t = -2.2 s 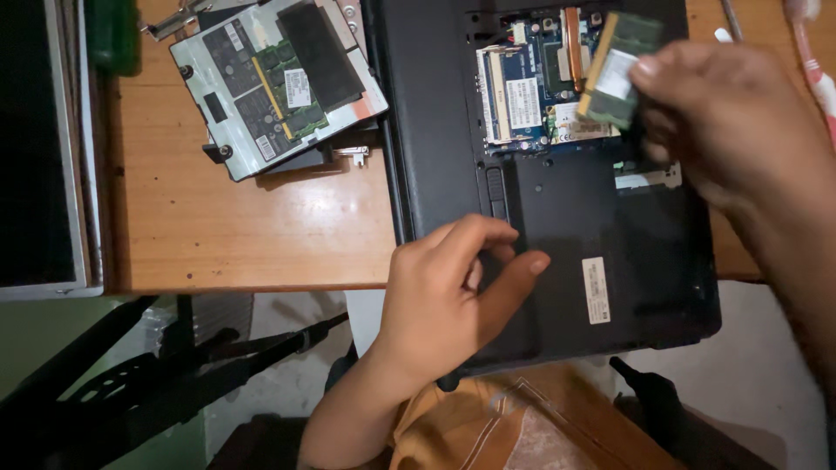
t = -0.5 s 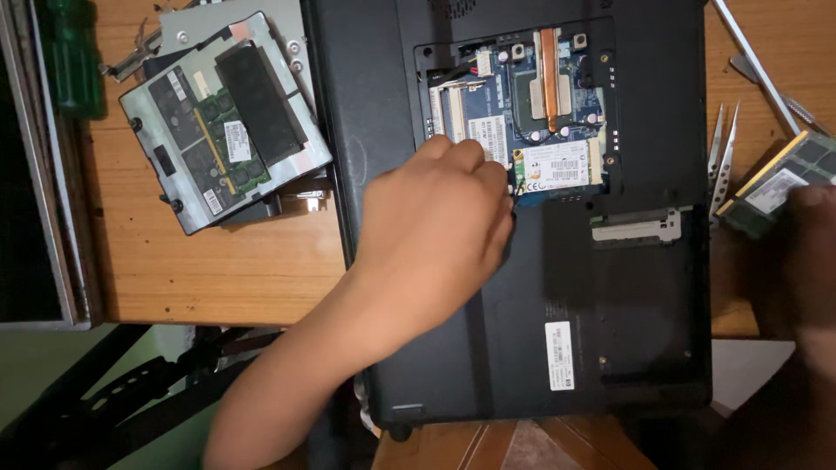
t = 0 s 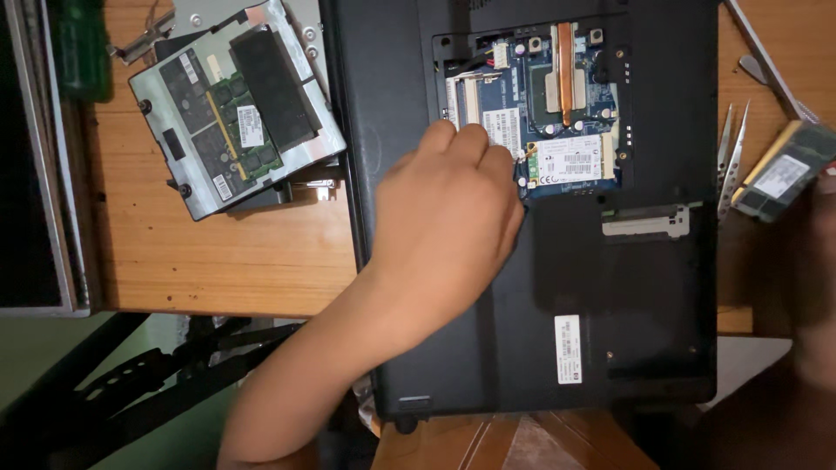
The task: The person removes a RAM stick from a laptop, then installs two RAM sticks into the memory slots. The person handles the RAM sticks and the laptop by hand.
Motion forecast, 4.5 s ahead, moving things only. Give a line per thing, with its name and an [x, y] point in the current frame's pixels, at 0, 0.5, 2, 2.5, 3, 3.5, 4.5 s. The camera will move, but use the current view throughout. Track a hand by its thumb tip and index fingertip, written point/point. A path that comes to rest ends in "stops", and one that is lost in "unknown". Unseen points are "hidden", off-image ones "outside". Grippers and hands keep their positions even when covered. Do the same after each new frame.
green RAM stick with white label: [784, 174] [756, 164] stops
left hand: [508, 198]/[495, 190] [508, 190]/[495, 184] [472, 226]/[503, 197] [501, 183]/[498, 160] [518, 163]/[505, 155] [517, 165]/[508, 157] [516, 166]/[513, 147]
right hand: [789, 226]/[792, 221] [542, 154]/[531, 136] [534, 141]/[546, 133] [532, 140]/[541, 130] [542, 149]/[543, 124] [545, 173]/[546, 151] [569, 183]/[575, 177]

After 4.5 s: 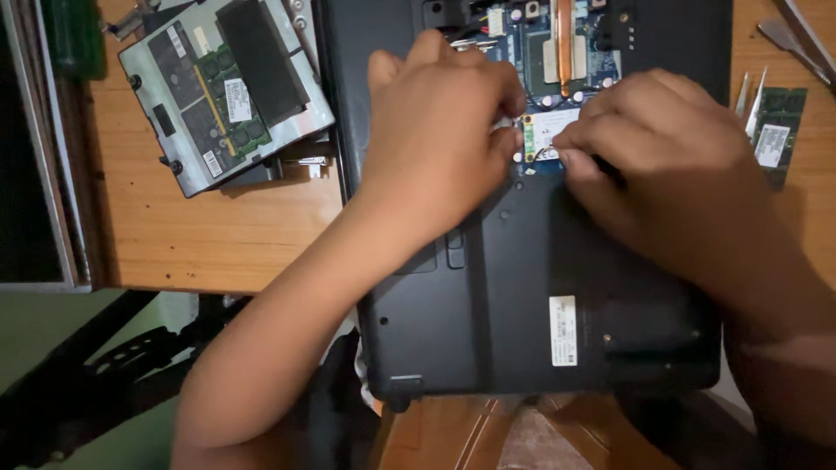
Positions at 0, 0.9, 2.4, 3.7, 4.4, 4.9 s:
left hand: [513, 134]/[510, 113] [501, 124]/[488, 115] [510, 127]/[503, 106] [516, 125]/[505, 116] [509, 127]/[508, 117] [526, 131]/[518, 116]
right hand: [567, 150]/[573, 142] [555, 148]/[575, 125] [538, 125]/[543, 105] [537, 103]/[539, 92] [535, 124]/[545, 98] [545, 108]/[551, 92]

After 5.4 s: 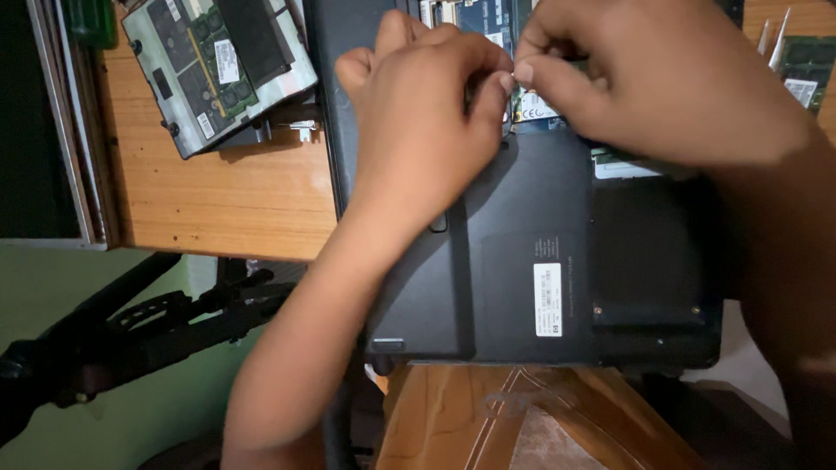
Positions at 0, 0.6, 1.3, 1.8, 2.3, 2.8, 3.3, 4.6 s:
thin antenna wire with gold connector: [512, 76] [511, 90] [516, 87] [517, 96] [518, 97] [517, 96] [513, 91] [514, 88]
left hand: [501, 80]/[498, 74] [498, 88]/[489, 89] [507, 85]/[498, 86] [499, 92]/[491, 81] [495, 87]/[487, 80] [502, 93]/[485, 84] [510, 87]/[487, 78] [502, 116]/[491, 92]
right hand: [523, 68]/[532, 52] [546, 39]/[541, 41] [522, 63]/[530, 50] [533, 57]/[529, 58] [535, 57]/[539, 72] [537, 60]/[545, 73] [540, 80]/[541, 86] [481, 84]/[485, 59]

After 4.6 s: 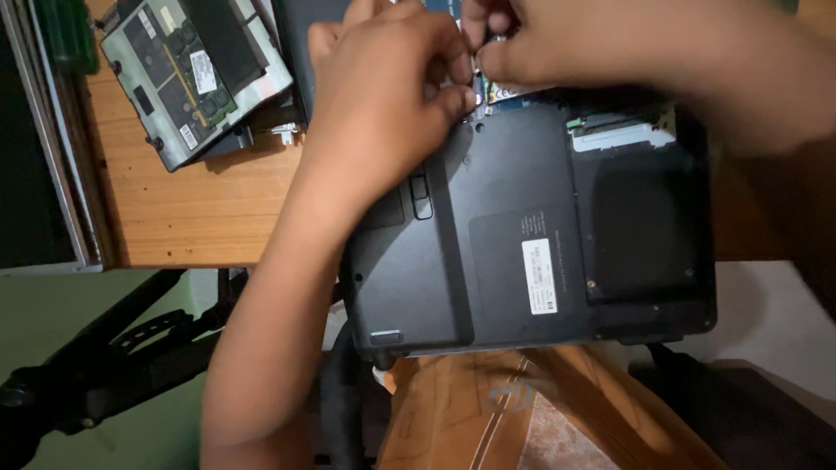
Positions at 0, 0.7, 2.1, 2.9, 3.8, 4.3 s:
left hand: [469, 101]/[455, 77] [395, 163]/[422, 116] [424, 134]/[438, 97] [471, 81]/[458, 72] [457, 91]/[455, 46] [461, 92]/[463, 82]
right hand: [439, 67]/[443, 42] [487, 74]/[501, 61] [507, 71]/[506, 46] [495, 64]/[507, 48] [488, 59]/[504, 42] [502, 87]/[504, 64]

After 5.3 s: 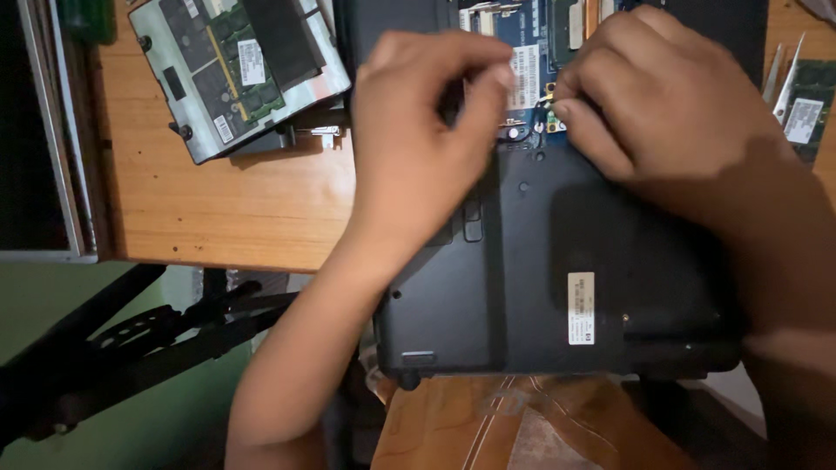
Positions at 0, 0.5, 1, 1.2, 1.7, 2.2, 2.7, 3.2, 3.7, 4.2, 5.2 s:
thin antenna wire with gold connector: [545, 102] [547, 109] [553, 105] [557, 109] [560, 106] [564, 109] [564, 103] [560, 105] [558, 106] [557, 107] hidden
left hand: [503, 66]/[503, 56] [540, 105]/[526, 107] [537, 108]/[522, 114] [546, 111]/[530, 109] [545, 111]/[530, 109] [548, 110]/[526, 111] [548, 99]/[529, 100] [548, 106]/[529, 110] [545, 111]/[532, 112] [548, 127]/[541, 117] [554, 111]/[538, 109]
right hand: [560, 111]/[574, 92] [558, 115]/[574, 97] [607, 111]/[588, 97] [612, 112]/[593, 102] [611, 127]/[592, 104] [612, 111]/[591, 94] [614, 111]/[595, 97] [607, 111]/[588, 99] [603, 153]/[585, 122] [609, 134]/[586, 111] [624, 108]/[593, 108]

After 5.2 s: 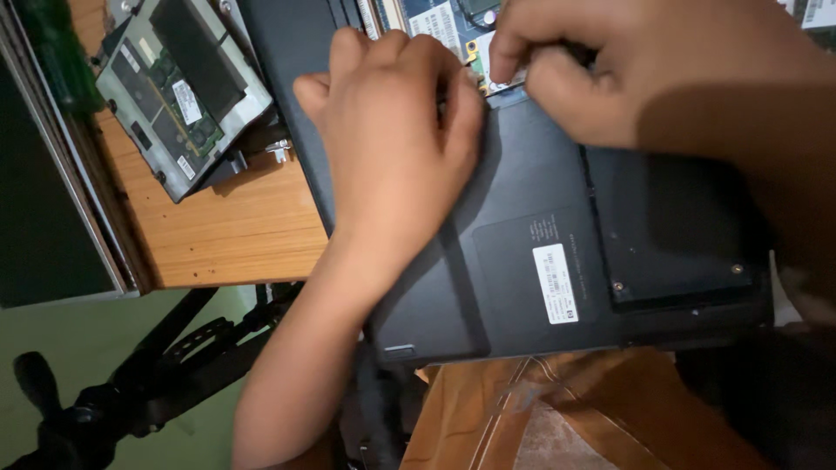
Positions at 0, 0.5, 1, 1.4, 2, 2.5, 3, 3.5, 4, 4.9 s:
left hand: [466, 79]/[451, 81] [463, 79]/[446, 84] [461, 82]/[444, 87] [458, 74]/[446, 86] [454, 95]/[442, 87] [451, 92]/[446, 88] [460, 79]/[453, 72] [469, 94]/[459, 90] [452, 90]/[449, 78] [458, 95]/[441, 96]
right hand: [540, 55]/[512, 63] [557, 39]/[565, 13] [543, 47]/[535, 54] [507, 75]/[487, 50] [483, 85]/[485, 63] [519, 79]/[521, 61] [517, 91]/[510, 74] [496, 85]/[495, 68] [503, 83]/[495, 55] [528, 89]/[517, 68]

